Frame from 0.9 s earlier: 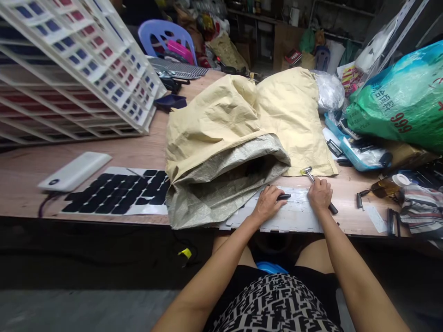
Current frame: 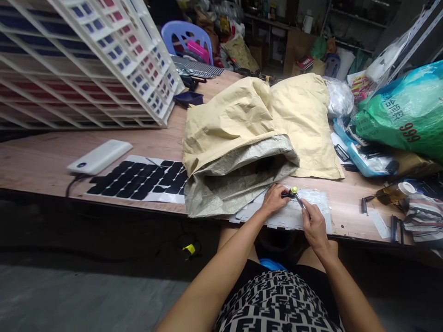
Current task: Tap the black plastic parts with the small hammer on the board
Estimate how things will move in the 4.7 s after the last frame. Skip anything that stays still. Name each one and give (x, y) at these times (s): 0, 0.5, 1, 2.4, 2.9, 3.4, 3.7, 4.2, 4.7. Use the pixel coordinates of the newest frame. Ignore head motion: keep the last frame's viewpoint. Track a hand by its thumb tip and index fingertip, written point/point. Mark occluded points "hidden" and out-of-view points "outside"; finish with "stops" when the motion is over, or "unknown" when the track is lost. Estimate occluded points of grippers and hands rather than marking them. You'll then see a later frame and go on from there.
small hammer with yellow tip: (301, 204) (304, 203) (321, 182) (319, 183) (320, 184) (319, 183) (316, 188) (297, 204) (309, 200)
left hand: (289, 198)/(290, 194) (289, 197)/(290, 195) (289, 197)/(290, 195) (262, 166)/(259, 159) (288, 197)/(289, 193) stops
right hand: (305, 209)/(300, 198) (308, 211)/(303, 199) (322, 184)/(320, 178) (320, 184)/(320, 178) (320, 184)/(320, 179) (320, 184)/(320, 178) (317, 193)/(315, 185) (303, 209)/(298, 201) (311, 203)/(308, 195)

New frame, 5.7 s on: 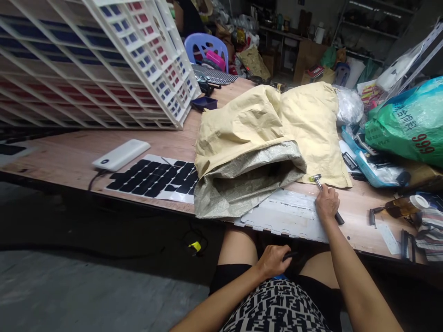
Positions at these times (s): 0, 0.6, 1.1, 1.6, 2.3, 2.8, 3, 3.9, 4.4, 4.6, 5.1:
small hammer with yellow tip: (322, 190) (322, 190) (322, 192) (321, 192) (308, 210) (309, 210) (313, 208) (322, 189) stops
black plastic part: hidden hidden (268, 170) (294, 202) (292, 201) (292, 201) (294, 201) (293, 252) hidden hidden hidden
left hand: (290, 261)/(291, 256) (282, 196)/(284, 200) (270, 174)/(267, 172) (295, 206)/(294, 202) (295, 204)/(295, 200) (294, 204)/(294, 201) (294, 204)/(294, 201) (291, 251)/(294, 245) (292, 259)/(290, 259) (295, 206)/(294, 209) (273, 174)/(273, 169)
right hand: (322, 191)/(322, 186) (322, 191)/(322, 186) (322, 192)/(322, 186) (322, 192)/(322, 186) (311, 215)/(307, 206) (314, 215)/(310, 205) (316, 211)/(312, 202) (322, 190)/(322, 184) stops

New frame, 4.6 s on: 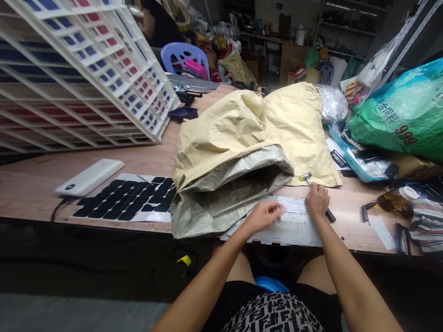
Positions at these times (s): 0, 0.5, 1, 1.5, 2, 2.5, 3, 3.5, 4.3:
small hammer with yellow tip: (311, 187) (312, 190) (313, 189) (309, 195) (293, 217) (309, 201) (314, 190) stops
black plastic part: hidden hidden (285, 207) (283, 206) (280, 206) (285, 206) (283, 205) (275, 261) hidden
left hand: (283, 211)/(283, 214) (261, 179)/(261, 174) (283, 211)/(284, 208) (284, 209)/(285, 205) (284, 208)/(285, 205) (284, 208)/(285, 205) (284, 207)/(284, 205) (282, 262)/(281, 265) (253, 179)/(253, 170)
right hand: (312, 190)/(312, 184) (312, 191)/(312, 185) (312, 191)/(312, 185) (310, 200)/(307, 192) (298, 222)/(293, 212) (310, 204)/(307, 196) (314, 189)/(314, 184) stops

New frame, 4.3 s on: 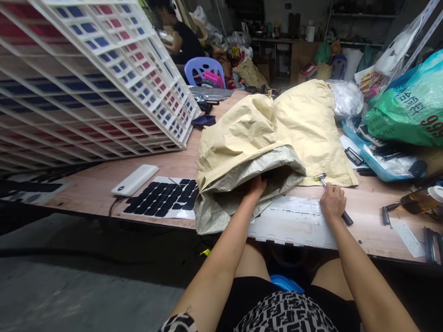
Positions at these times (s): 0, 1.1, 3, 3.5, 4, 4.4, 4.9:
left hand: (267, 179)/(266, 170) (297, 209)/(297, 205) (292, 261)/(294, 264) (298, 248)/(299, 249) (270, 178)/(270, 173) (295, 210)/(295, 207) (294, 209)/(295, 205)
right hand: (328, 190)/(328, 185) (326, 203)/(323, 194) (329, 191)/(328, 186) (328, 190)/(329, 185) (328, 192)/(328, 187) (328, 191)/(328, 186) (329, 195)/(326, 188)

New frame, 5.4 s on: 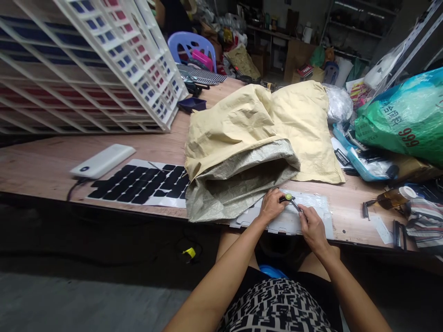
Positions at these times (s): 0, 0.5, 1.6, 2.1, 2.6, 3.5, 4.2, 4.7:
small hammer with yellow tip: (298, 208) (315, 196) (321, 187) (321, 186) (321, 185) (321, 186) (305, 207) (318, 193)
right hand: (304, 212)/(298, 204) (316, 198)/(313, 191) (320, 190)/(322, 182) (320, 189)/(322, 181) (320, 190)/(322, 182) (323, 189)/(321, 182) (309, 212)/(304, 204) (320, 198)/(316, 190)

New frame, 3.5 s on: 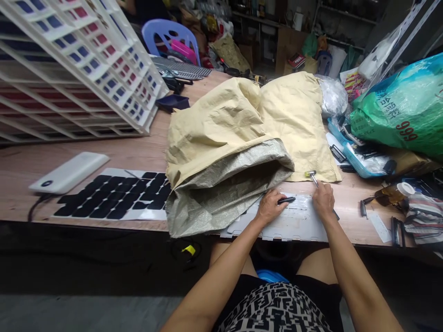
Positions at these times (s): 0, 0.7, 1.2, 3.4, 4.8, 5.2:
small hammer with yellow tip: (318, 185) (301, 210) (314, 193) (316, 184) (299, 211) (300, 212)
left hand: (287, 202)/(288, 198) (287, 201)/(289, 197) (287, 200)/(289, 197) (263, 169)/(260, 167) (287, 202)/(288, 199) (287, 202)/(288, 200)
right hand: (319, 188)/(318, 181) (305, 216)/(299, 207) (316, 199)/(312, 190) (317, 187)/(315, 178) (301, 218)/(295, 205) (304, 218)/(298, 205)

